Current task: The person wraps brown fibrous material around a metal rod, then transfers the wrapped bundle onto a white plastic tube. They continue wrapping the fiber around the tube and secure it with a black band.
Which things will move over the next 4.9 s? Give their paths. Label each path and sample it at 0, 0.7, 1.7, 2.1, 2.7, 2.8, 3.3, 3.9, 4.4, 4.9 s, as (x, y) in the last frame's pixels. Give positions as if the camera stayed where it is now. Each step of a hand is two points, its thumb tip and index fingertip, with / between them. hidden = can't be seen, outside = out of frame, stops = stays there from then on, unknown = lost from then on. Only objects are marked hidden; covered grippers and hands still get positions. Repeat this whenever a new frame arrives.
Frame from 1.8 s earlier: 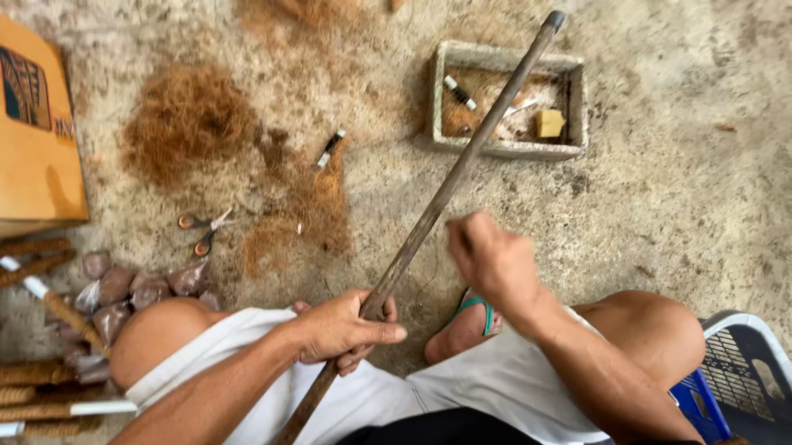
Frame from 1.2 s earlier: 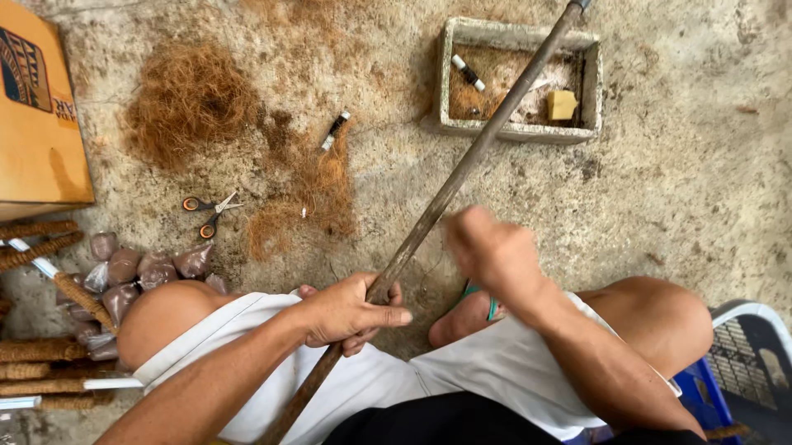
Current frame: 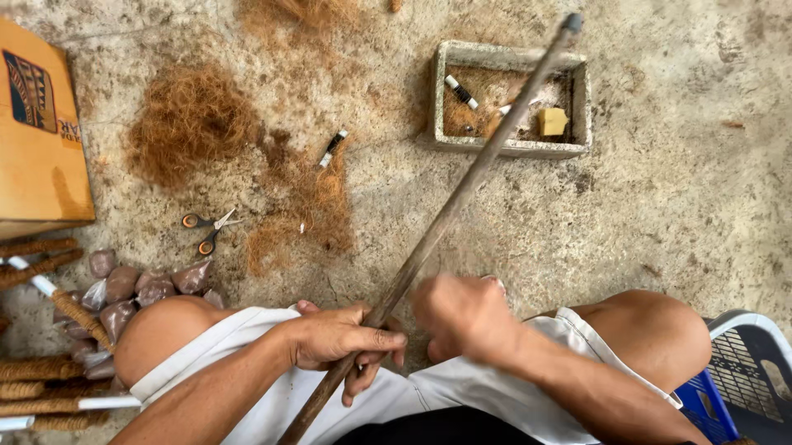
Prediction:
long dark metal rod: (434, 232) (428, 247) (434, 249) (440, 266) (455, 270) (455, 270) (453, 265) (449, 275) (427, 280) (411, 282)
black utility knife with red end: hidden hidden (521, 222) (510, 224) (537, 240) (536, 239) (522, 248) (547, 216) (507, 213) (515, 234)
left hand: (399, 335)/(389, 360) (396, 359)/(389, 355) (410, 339)/(395, 345) (435, 319)/(412, 326) (433, 286)/(435, 311) (422, 333)/(410, 348) (476, 222)/(473, 240) (466, 264)/(471, 236) (483, 195)/(486, 177) (462, 201)/(451, 153)
right hand: (436, 316)/(429, 295) (407, 326)/(410, 311) (541, 156)/(530, 151) (517, 156)/(508, 158) (546, 157)/(517, 157) (553, 157)/(522, 154) (542, 161)/(501, 160) (549, 133)/(537, 135) (515, 157)/(487, 157) (451, 215)/(483, 200)

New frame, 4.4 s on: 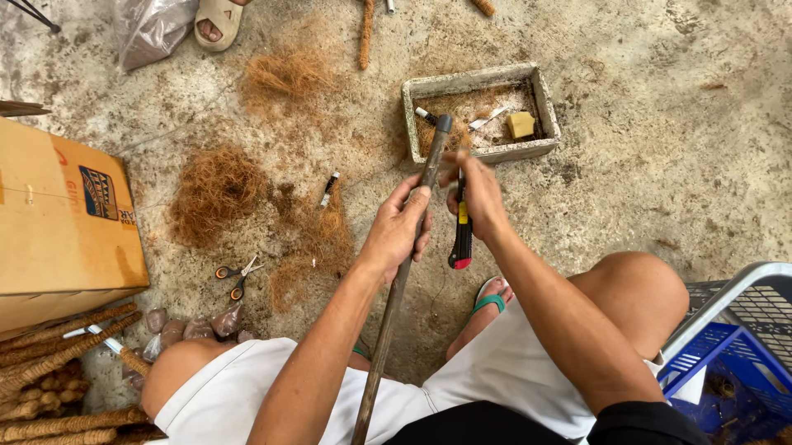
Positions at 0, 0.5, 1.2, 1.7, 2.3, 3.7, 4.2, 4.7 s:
long dark metal rod: (400, 279) (382, 282) (417, 300) (404, 305) (405, 291) (280, 306) (333, 318) (289, 244)
black utility knife with red end: (463, 208) (469, 223) (479, 247) (479, 247) (474, 236) (490, 237) stops
left hand: (426, 195)/(432, 181) (405, 203)/(394, 168) (454, 213)/(449, 238) (419, 232)/(432, 269) (418, 227)/(431, 198) (251, 198)/(270, 197) (322, 227)/(321, 217) (270, 211)/(283, 216)
right hand: (463, 160)/(443, 167) (447, 229)/(475, 209) (435, 151)/(447, 172) (462, 136)/(451, 178) (480, 248)/(482, 236) (418, 232)/(421, 220) (343, 239)/(326, 225) (248, 182)/(247, 165)

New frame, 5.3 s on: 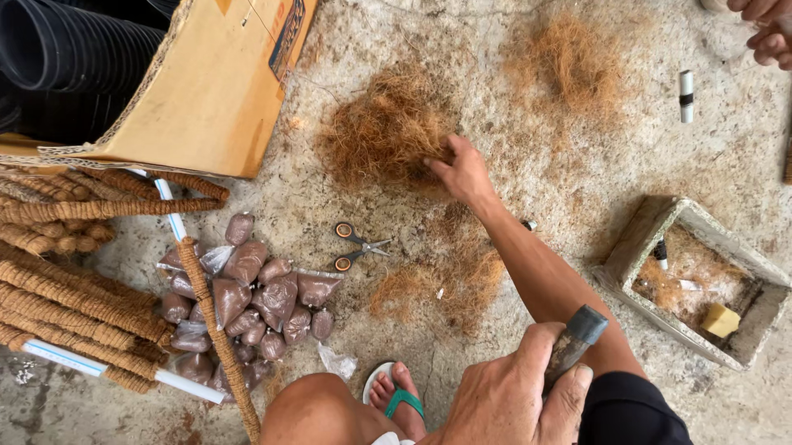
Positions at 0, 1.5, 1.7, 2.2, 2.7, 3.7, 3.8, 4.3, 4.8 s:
long dark metal rod: (551, 377) outside stops
rolled strand of brown coir fiber: (433, 161) hidden hidden (590, 377) (614, 420) (552, 395) (554, 392) (576, 403) (575, 335)
left hand: (580, 373)/(562, 331) (566, 342)/(572, 353) (555, 339)/(557, 336) (584, 371)/(577, 323) outside/(597, 392) (575, 354)/(552, 316) (584, 357)/(561, 311) (556, 415)/(559, 381) (572, 356)/(575, 334)
right hand: (428, 162)/(436, 149) (576, 372)/(555, 334) (605, 419)/(554, 352) outside/(583, 380) outside/(627, 365) outside/(559, 385) outside/(559, 388) (671, 440)/(629, 373) (565, 381)/(576, 351)

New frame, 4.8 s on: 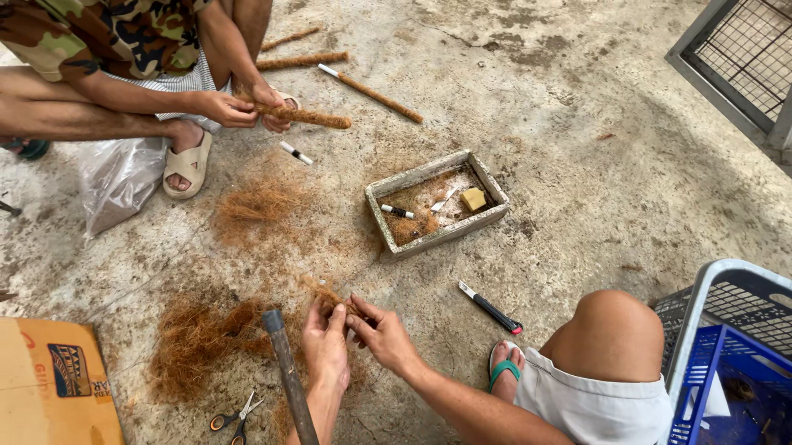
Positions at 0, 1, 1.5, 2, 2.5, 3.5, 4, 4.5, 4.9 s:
long dark metal rod: (295, 393) (295, 393) (301, 425) (310, 424) (318, 428) (322, 434) (322, 435) (326, 432) (333, 439)
rolled strand of brown coir fiber: (329, 297) (290, 274) (289, 286) (296, 286) (303, 282) (303, 292) (305, 295) (308, 295) (315, 295)
left hand: (339, 308)/(334, 296) (197, 313)/(177, 281) (296, 325)/(273, 282) (306, 315)/(288, 288) (306, 311)/(292, 283) (323, 320)/(298, 298) (316, 320)/(302, 309) (329, 310)/(302, 308) (334, 305)/(310, 304)
right hand: (351, 322)/(351, 300) (311, 278)/(300, 259) (303, 297)/(288, 275) (322, 295)/(312, 277) (331, 286)/(320, 270) (333, 313)/(325, 293) (345, 313)/(325, 300) (339, 313)/(332, 308) (357, 289)/(343, 291)

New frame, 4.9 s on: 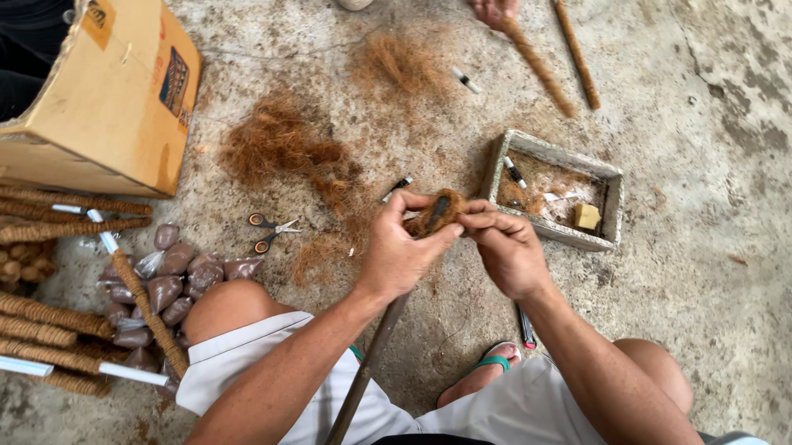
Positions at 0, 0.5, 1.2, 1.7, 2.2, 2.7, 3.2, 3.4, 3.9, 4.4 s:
long dark metal rod: (382, 331) (408, 349) (403, 343) (395, 353) (440, 223) (433, 214) (380, 322) (390, 325) (401, 339) (410, 351)
rolled strand of brown coir fiber: (443, 206) (487, 225) (482, 213) (473, 222) (441, 203) (432, 194) (434, 198) (445, 204) (472, 228) (465, 249)
loose tuft of brown coir fiber: hidden (323, 146) (323, 146) (323, 146) (323, 146) (335, 144) (398, 204) (420, 220) (498, 277) (483, 246)
left hand: (459, 230)/(433, 209) (493, 241)/(471, 219) (488, 235)/(468, 210) (481, 237)/(462, 216) (447, 217)/(432, 205) (444, 207)/(422, 191) (450, 209)/(439, 195) (456, 222)/(445, 211) (484, 247)/(470, 226) (493, 268)/(468, 212)
right hand: (475, 231)/(468, 223) (445, 214)/(445, 212) (394, 215)/(401, 208) (384, 230)/(396, 217) (334, 150)/(335, 125) (346, 145)/(345, 142) (419, 198)/(411, 189) (465, 239)/(453, 224) (529, 260)/(516, 240) (509, 236)/(507, 221)

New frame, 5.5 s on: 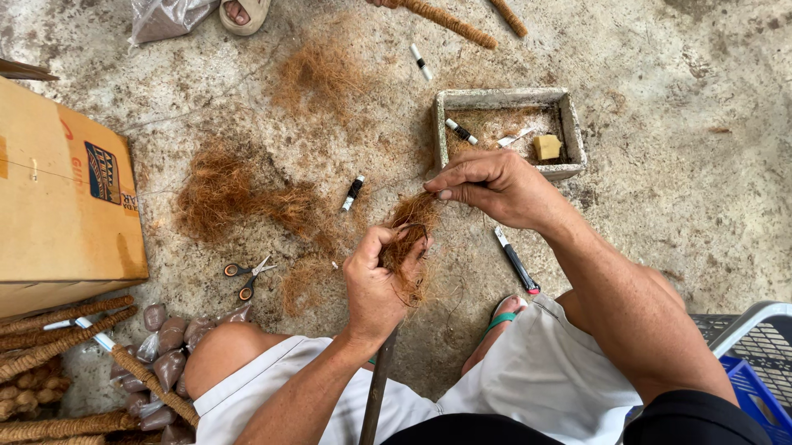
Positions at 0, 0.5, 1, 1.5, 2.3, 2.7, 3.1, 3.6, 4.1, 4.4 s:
long dark metal rod: (385, 346) (383, 347) (382, 343) (381, 346) (397, 345) (404, 337) (409, 336) (403, 349) (416, 348) (413, 342)
loose tuft of brown coir fiber: (412, 230) (410, 231) (404, 231) (402, 234) (421, 243) (421, 242) (424, 245) stops
left hand: (422, 242)/(407, 244) (418, 244)/(403, 247) (412, 245)/(397, 255) (414, 243)/(402, 250) (429, 286)/(416, 258) (392, 291)/(413, 258) (380, 239)/(374, 202) (443, 227)/(430, 243) (450, 241)/(443, 245) (451, 243)/(442, 243)
right hand: (446, 200)/(433, 189) (448, 205)/(436, 195) (428, 235)/(424, 234) (455, 224)/(420, 236) (427, 241)/(430, 243) (435, 238)/(434, 236) (429, 241)/(434, 239) (434, 248)/(435, 243) (448, 278)/(444, 252) (445, 308)/(446, 276)

